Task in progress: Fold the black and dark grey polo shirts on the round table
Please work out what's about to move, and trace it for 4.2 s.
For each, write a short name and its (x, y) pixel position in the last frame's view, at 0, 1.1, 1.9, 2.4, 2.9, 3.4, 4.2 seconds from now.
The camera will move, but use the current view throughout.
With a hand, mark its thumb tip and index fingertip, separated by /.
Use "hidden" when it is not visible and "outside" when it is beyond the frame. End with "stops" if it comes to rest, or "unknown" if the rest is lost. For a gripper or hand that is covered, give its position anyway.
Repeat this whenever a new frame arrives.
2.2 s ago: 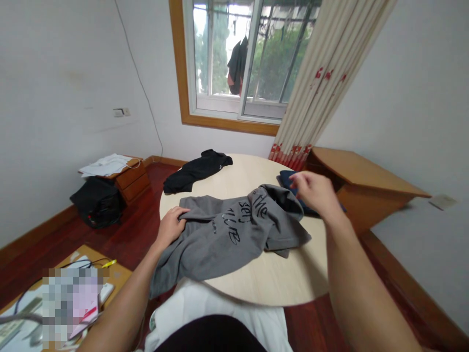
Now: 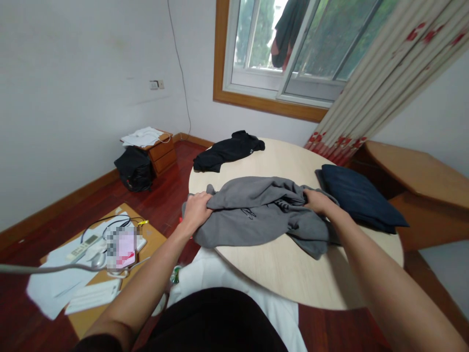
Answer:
grey T-shirt with black lettering: (256, 210) (235, 150) (230, 155) (233, 146) (232, 153) stops
navy blue polo shirt: (358, 197) (358, 197) (358, 197) (358, 197) (378, 183) (354, 154) (302, 175)
left hand: (213, 205)/(214, 201) (219, 171)/(213, 156) (214, 169)/(210, 157) (219, 166)/(218, 152) (280, 181)/(281, 182) (280, 183)/(278, 169) (276, 171)/(273, 169)
right hand: (301, 207)/(299, 197) (263, 162)/(268, 153) (265, 144)/(272, 137) (281, 168)/(283, 161) (337, 195)/(346, 193) (343, 173)/(335, 173) (280, 204)/(279, 189)

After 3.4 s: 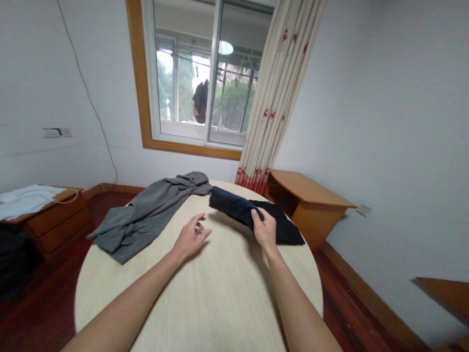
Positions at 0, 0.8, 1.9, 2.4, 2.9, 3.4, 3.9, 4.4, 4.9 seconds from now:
navy blue polo shirt: (236, 206) (215, 226) (228, 227) (208, 229) (185, 229) (201, 245) (222, 279) (200, 250) (204, 270)
left hand: (210, 230)/(206, 214) (202, 219)/(202, 215) (214, 248)/(213, 224) (162, 204)/(162, 201) (186, 214)/(186, 207) (211, 275)/(209, 275) (221, 258)/(221, 248) (159, 197)/(156, 201) (197, 227)/(196, 217)
right hand: (253, 208)/(249, 208) (216, 254)/(212, 235) (253, 217)/(254, 212) (246, 233)/(243, 233) (258, 213)/(255, 212) (271, 206)/(271, 213) (261, 236)/(269, 228) (293, 211)/(292, 208) (256, 217)/(256, 211)

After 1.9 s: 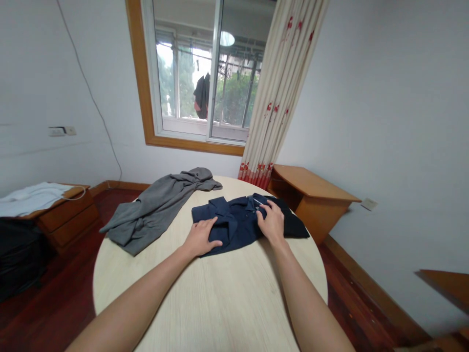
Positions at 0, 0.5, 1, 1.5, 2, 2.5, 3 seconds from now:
navy blue polo shirt: (233, 222) (213, 224) (191, 224) (207, 239) (227, 271) (206, 243) (211, 263)
left hand: (221, 241)/(219, 219) (169, 199)/(170, 196) (193, 209)/(192, 201) (220, 266)/(217, 266) (228, 250)/(228, 242) (167, 192)/(164, 196) (204, 221)/(202, 211)
right hand: (259, 212)/(259, 207) (251, 228)/(248, 227) (264, 208)/(260, 207) (277, 201)/(276, 207) (266, 230)/(274, 222) (299, 206)/(297, 202) (261, 211)/(261, 205)

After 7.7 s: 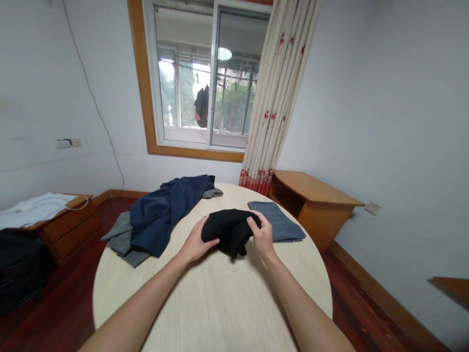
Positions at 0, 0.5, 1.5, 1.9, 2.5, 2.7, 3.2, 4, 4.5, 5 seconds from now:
black polo shirt with striped cuffs: (230, 230) (220, 238) (220, 253) (219, 252) (220, 289) (220, 290) (219, 284) (221, 272) (223, 282) (220, 286)
left hand: (217, 237)/(212, 219) (193, 213)/(197, 215) (194, 219)/(190, 214) (207, 247)/(209, 235) (208, 253)/(206, 250) (204, 232)/(198, 237) (210, 242)/(208, 238) (163, 203)/(165, 202) (214, 246)/(211, 234) (211, 246)/(212, 246)
right hand: (249, 216)/(247, 213) (249, 216)/(247, 214) (244, 226)/(243, 223) (239, 238)/(237, 228) (224, 259)/(223, 243) (230, 246)/(230, 238) (251, 230)/(253, 226) (287, 218)/(290, 213) (240, 239)/(238, 227) (228, 247)/(225, 245)

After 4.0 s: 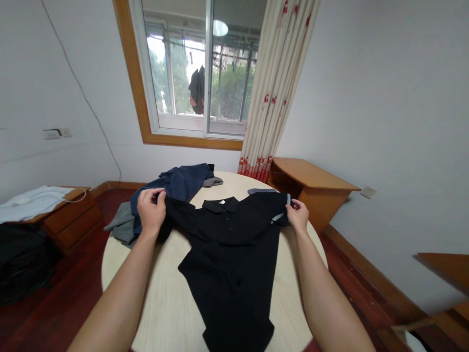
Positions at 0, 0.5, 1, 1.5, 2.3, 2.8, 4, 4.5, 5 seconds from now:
black polo shirt with striped cuffs: (231, 256) (232, 265) (231, 270) (232, 273) (226, 243) (221, 244) (224, 233) (187, 193) (168, 187)
left hand: (164, 193)/(165, 192) (216, 233)/(213, 221) (214, 233)/(215, 232) unknown
right hand: (287, 203)/(291, 199) (241, 225)/(240, 214) (231, 233)/(228, 232) (234, 231)/(226, 221) (276, 200)/(282, 203) (270, 204)/(273, 202) (258, 243)/(247, 217) (234, 188)/(233, 178) (235, 193)/(233, 185)

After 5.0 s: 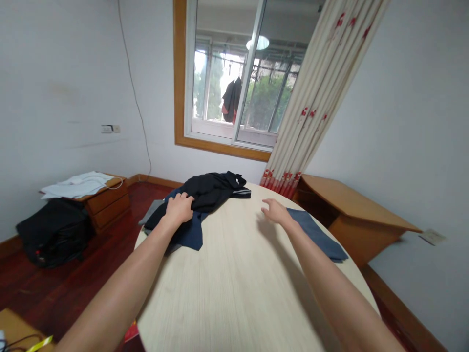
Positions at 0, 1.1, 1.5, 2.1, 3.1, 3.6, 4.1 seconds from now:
dark grey polo shirt: (319, 236) (305, 268) (280, 251) (289, 273) (277, 295) (312, 331) (285, 337)
left hand: (193, 209)/(195, 200) (242, 241)/(236, 217) (244, 247)/(247, 241) (234, 217)/(232, 220) (247, 269)/(246, 262) (246, 264)/(247, 259) (250, 283)/(248, 272)
right hand: (264, 209)/(263, 200) (285, 236)/(280, 236) (283, 229)/(280, 233) (286, 233)/(279, 236) (288, 236)/(291, 239) (327, 267)/(309, 262) (259, 254)/(256, 249)

